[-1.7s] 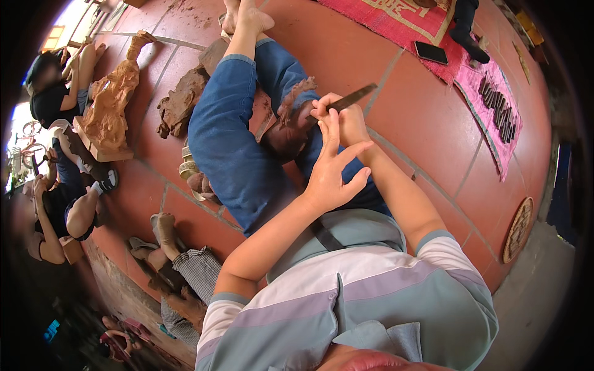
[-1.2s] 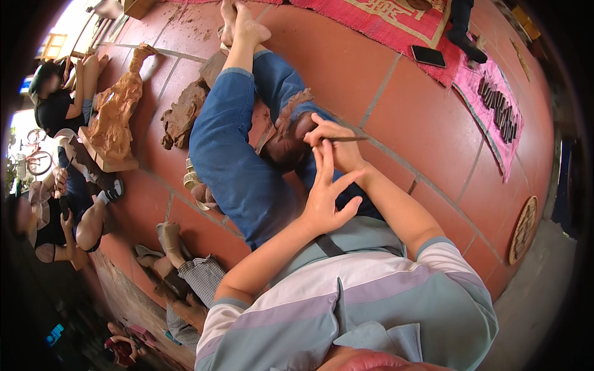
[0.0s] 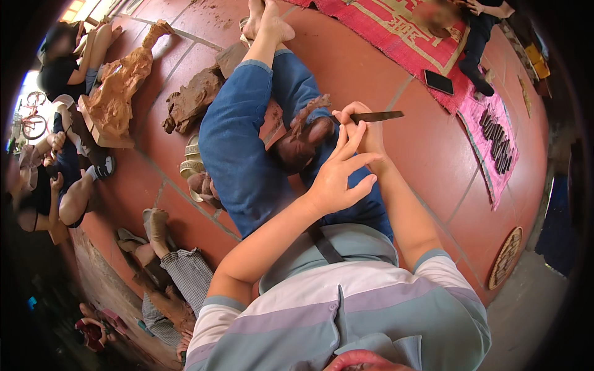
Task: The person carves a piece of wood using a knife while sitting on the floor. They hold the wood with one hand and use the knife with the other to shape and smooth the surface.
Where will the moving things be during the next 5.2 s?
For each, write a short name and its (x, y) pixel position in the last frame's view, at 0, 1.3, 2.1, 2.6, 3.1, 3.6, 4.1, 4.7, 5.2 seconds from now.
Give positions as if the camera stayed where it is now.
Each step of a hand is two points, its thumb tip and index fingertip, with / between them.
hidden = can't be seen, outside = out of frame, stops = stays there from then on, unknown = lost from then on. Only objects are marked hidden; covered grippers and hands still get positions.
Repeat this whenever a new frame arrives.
flat metal carving knife: (371, 117) (367, 96) (392, 124) (357, 122) (354, 109) (349, 125) (374, 115) (374, 110) (367, 123)
left hand: (367, 184)/(379, 163) (379, 171)/(387, 143) (322, 186)/(329, 176) (210, 122)/(211, 114) (211, 122)/(211, 113) (218, 120)/(216, 111) stops
right hand: (337, 119)/(339, 122) (334, 109)/(341, 113) (360, 124)/(362, 119) (325, 135)/(328, 134) (327, 125)/(332, 123) (326, 130)/(331, 130) (331, 124)/(336, 127) (337, 117)/(346, 122) (329, 128)/(336, 131)

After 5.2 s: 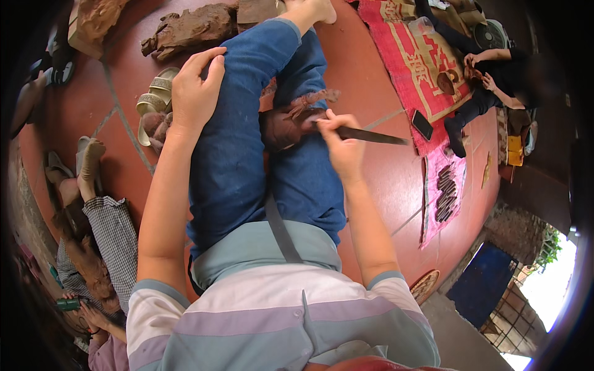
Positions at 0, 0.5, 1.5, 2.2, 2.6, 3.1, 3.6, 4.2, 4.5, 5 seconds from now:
flat metal carving knife: (362, 134) (366, 111) (360, 86) (347, 91) (322, 97) (358, 86) (336, 107) (330, 107) (336, 101) (360, 96)
left hand: (219, 58)/(221, 49) (218, 60)/(220, 50) (206, 59)/(211, 51) stops
right hand: (323, 122)/(328, 128) (331, 111)/(336, 113) (330, 100)/(335, 101) (322, 110)/(323, 107) (314, 113)/(314, 109) (325, 107)/(325, 106) (320, 115)/(320, 114) (316, 121)/(316, 117) (316, 122)/(315, 117) (329, 108)/(329, 106)

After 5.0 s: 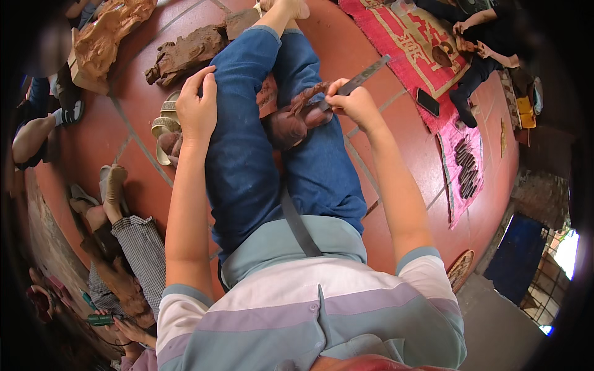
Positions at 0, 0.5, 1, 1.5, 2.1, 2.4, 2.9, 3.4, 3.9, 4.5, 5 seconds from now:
flat metal carving knife: (355, 83) (315, 90) (346, 70) (351, 92) (353, 96) (352, 101) (345, 101) (343, 97) (348, 96) (344, 94) (342, 92)
left hand: (209, 76)/(211, 68) (205, 76)/(208, 69) (203, 76)/(207, 68) (200, 76)/(205, 69) (229, 87)/(232, 71) (331, 150)/(323, 113) (330, 144)/(314, 108) (337, 139)/(319, 103) (337, 135)/(315, 100) (334, 143)/(312, 104) (336, 142)/(312, 105)
right hand: (328, 100)/(328, 98) (312, 107)/(312, 105) (316, 90)/(313, 93) (321, 105)/(325, 104) (332, 94)/(333, 94) (328, 99)/(326, 100) (325, 99)/(322, 100) (322, 95)/(318, 96) (326, 96)/(322, 98) (322, 96)/(319, 98) (320, 98)/(318, 100)

